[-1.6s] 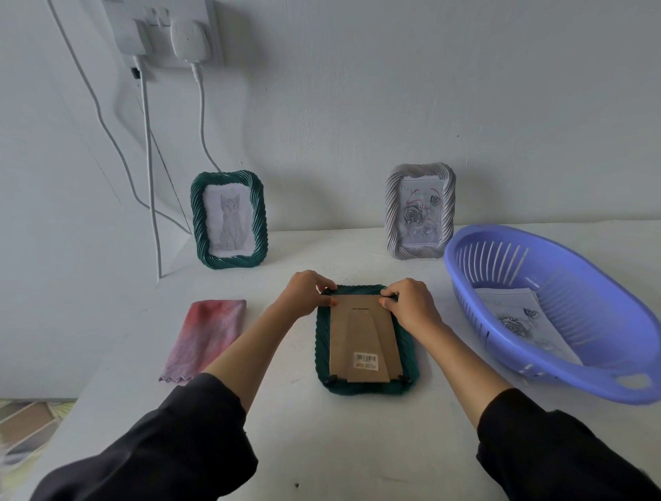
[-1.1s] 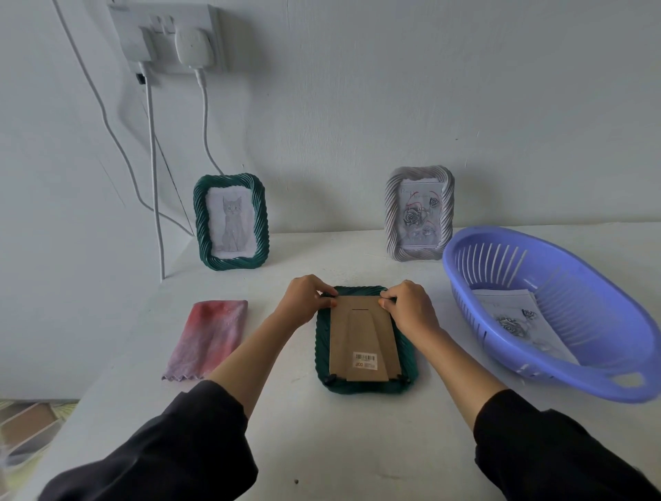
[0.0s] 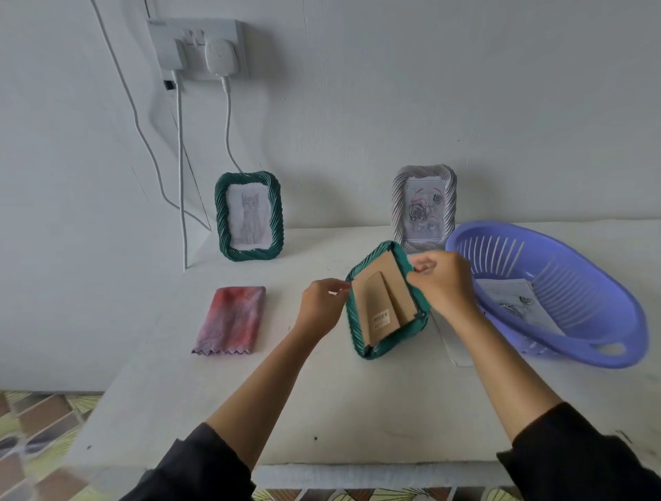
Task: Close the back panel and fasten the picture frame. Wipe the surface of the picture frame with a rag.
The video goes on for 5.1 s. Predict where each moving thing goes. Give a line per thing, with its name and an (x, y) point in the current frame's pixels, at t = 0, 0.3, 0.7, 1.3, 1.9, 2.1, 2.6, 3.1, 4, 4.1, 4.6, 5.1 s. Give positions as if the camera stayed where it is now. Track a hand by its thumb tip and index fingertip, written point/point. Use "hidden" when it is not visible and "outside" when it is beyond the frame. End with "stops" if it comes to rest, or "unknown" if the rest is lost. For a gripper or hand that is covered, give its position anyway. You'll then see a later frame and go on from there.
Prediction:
green picture frame with leaf drawing: (387, 300) (355, 298) (338, 312) (343, 320) stops
pink and red rag: (231, 320) (231, 320) (231, 320) (231, 320) (244, 325) (264, 304) (358, 250) (363, 330) (373, 329) (374, 315) (368, 326) (367, 331)
left hand: (342, 287)/(348, 282) (331, 248)/(336, 249) (312, 294)/(312, 297) (305, 293)/(289, 290) (253, 306)/(220, 302) (282, 264)/(266, 287) (315, 294)/(308, 277) (313, 299)/(309, 282) stops
right hand: (412, 273)/(414, 259) (341, 261)/(335, 257) (363, 301)/(365, 286) (371, 311)/(374, 288) (365, 303)/(374, 285) (338, 280)/(354, 264) (366, 259)/(354, 239) (375, 331)/(337, 327) (380, 331)/(353, 328) (382, 308)/(356, 308) (371, 332)/(345, 327) (369, 331)/(343, 333)

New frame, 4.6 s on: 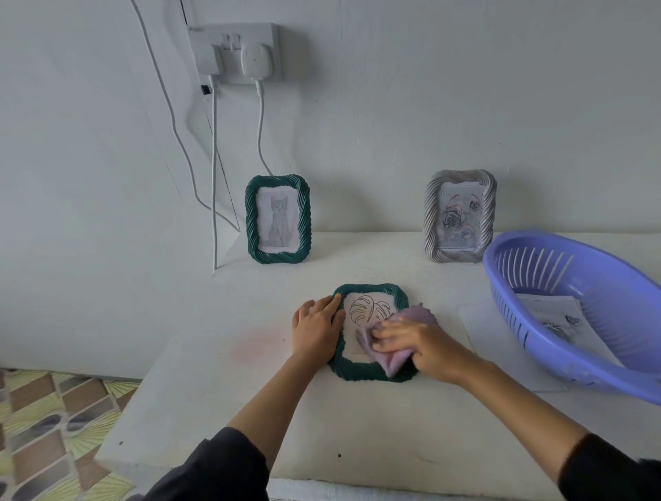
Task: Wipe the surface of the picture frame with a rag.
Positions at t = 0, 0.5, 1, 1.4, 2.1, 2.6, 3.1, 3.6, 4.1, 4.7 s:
green picture frame with leaf drawing: (372, 331) (372, 332) (368, 347) (368, 347) (368, 347) (357, 329) (369, 204) (366, 191) (365, 199) (366, 205)
pink and red rag: (396, 339) (395, 344) (378, 302) (275, 327) (269, 328) (249, 323) stops
left hand: (339, 307)/(336, 290) (340, 307)/(337, 290) (363, 270)/(383, 294) (271, 304)/(273, 308) (273, 312)/(258, 294) (336, 317)/(330, 319) (341, 236)/(334, 221) (340, 221)/(334, 209) (342, 237)/(332, 222) (341, 239)/(331, 222)
right hand: (399, 346)/(372, 338) (397, 345)/(370, 345) (373, 289)/(367, 281) (398, 315)/(405, 297) (399, 316)/(410, 296) (398, 328)/(410, 340) (392, 233)/(395, 227) (387, 222)/(388, 217) (383, 233)/(389, 223) (385, 236)/(391, 226)

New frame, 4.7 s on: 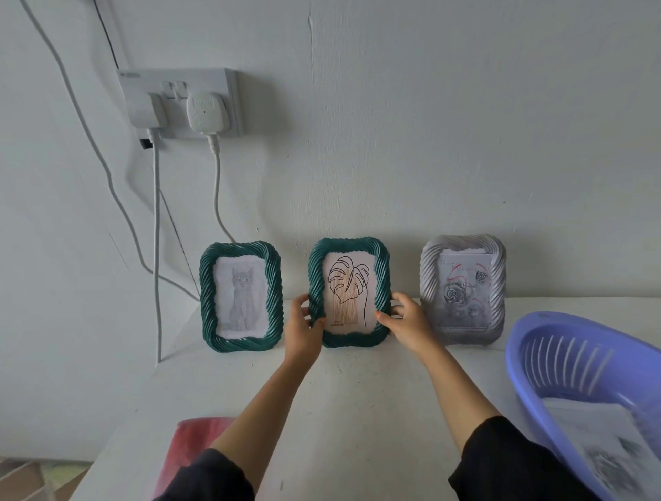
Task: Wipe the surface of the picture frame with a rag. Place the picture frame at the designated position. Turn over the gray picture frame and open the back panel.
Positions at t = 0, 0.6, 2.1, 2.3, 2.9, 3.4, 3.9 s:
gray picture frame: (463, 289) (463, 289) (404, 320) (385, 364) (419, 448) (386, 477) (382, 483)
brown cardboard back panel: hidden hidden hidden hidden (485, 471) (390, 489) (382, 496)
paper with red and black flower drawing: (464, 290) (464, 290) (404, 320) (386, 363) hidden hidden hidden
left hand: (320, 318)/(308, 295) (325, 318)/(311, 294) (349, 330)/(362, 272) (330, 375)/(338, 310) (386, 406)/(371, 362) (351, 469)/(359, 442) (332, 491)/(324, 486)
right hand: (375, 315)/(382, 298) (386, 325)/(406, 330) (456, 322)/(458, 256) (439, 370)/(440, 297) (402, 403)/(402, 322) (392, 451)/(383, 412) outside/(382, 459)

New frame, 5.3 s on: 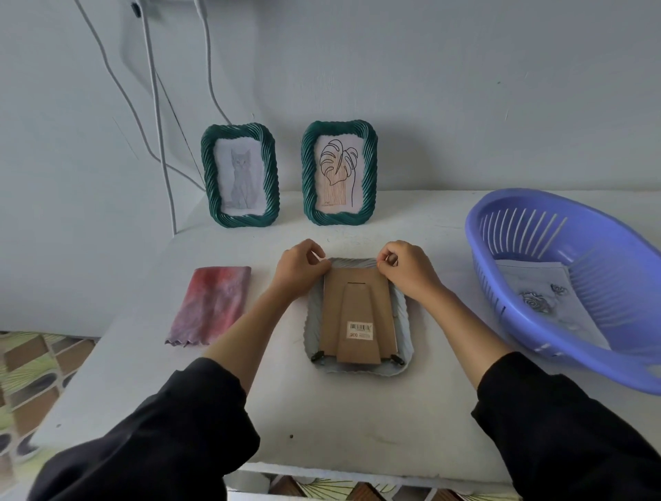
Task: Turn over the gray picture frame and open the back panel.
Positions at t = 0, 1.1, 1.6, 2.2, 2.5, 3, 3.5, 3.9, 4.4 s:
brown cardboard back panel: (357, 314) (355, 320) (358, 321) (358, 314) (357, 312) (360, 309) (271, 297) (277, 302) (280, 308)
left hand: (328, 261)/(323, 259) (324, 371)/(327, 347) (326, 329)/(326, 323) (321, 294)/(325, 293) (326, 293)/(332, 292) (330, 293)/(335, 276) (243, 283)/(250, 268) (249, 283)/(257, 273) (252, 286)/(256, 291)
right hand: (384, 263)/(380, 266) (383, 381)/(386, 356) (390, 361)/(387, 350) (388, 299)/(387, 287) (389, 300)/(387, 287) (392, 296)/(389, 284) (391, 299)/(388, 286) stops

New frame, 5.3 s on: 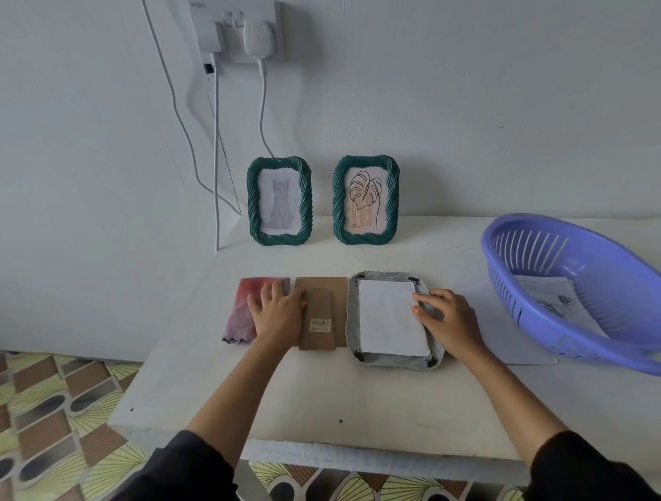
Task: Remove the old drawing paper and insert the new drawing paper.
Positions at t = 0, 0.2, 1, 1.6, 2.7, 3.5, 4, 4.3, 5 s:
paper with red and black flower drawing: (393, 318) (393, 318) (393, 311) (482, 316) (503, 333) stops
paper with dark rose drawing: (556, 304) (556, 304) (556, 304) hidden (570, 310) (579, 299) (477, 236) (413, 298) (393, 320)
left hand: (302, 297)/(300, 286) (314, 286)/(313, 275) (362, 301)/(362, 297) (445, 310)/(454, 306) (501, 259)/(473, 253) (522, 257)/(497, 242) (461, 257)/(473, 268) (386, 291)/(392, 299) (366, 315)/(361, 298)
right hand: (416, 309)/(412, 296) (415, 309)/(413, 296) (438, 297)/(439, 272) (532, 293)/(524, 264) (568, 298)/(600, 290) (613, 280)/(612, 283) (466, 257)/(476, 269) (434, 295)/(442, 279) (407, 324)/(409, 305)

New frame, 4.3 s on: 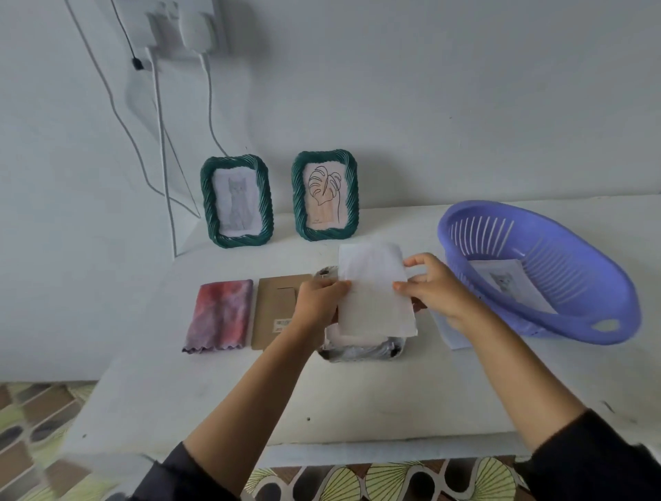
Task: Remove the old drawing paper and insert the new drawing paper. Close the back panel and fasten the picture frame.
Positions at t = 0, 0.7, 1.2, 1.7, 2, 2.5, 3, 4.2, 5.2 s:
brown cardboard back panel: (278, 310) (278, 310) (278, 310) (278, 310) (287, 311) (285, 304) (348, 293) (357, 308) (356, 311)
paper with dark rose drawing: (374, 290) (358, 313) (356, 314) (357, 312) (357, 312) (357, 312) (357, 312) hidden hidden
left hand: (347, 286)/(352, 293) (331, 311)/(325, 295) (317, 301)/(317, 292) (289, 305)/(266, 300) (290, 311)/(262, 289) (288, 301)/(263, 284) (346, 289)/(325, 272) (357, 301)/(346, 304) (360, 306)/(341, 300)
right hand: (393, 285)/(401, 269) (371, 315)/(373, 297) (369, 319)/(372, 300) (370, 318)/(373, 299) (370, 319)/(374, 299) (369, 319)/(373, 300) (377, 288)/(376, 271) (384, 295)/(381, 303) (379, 316)/(386, 318)

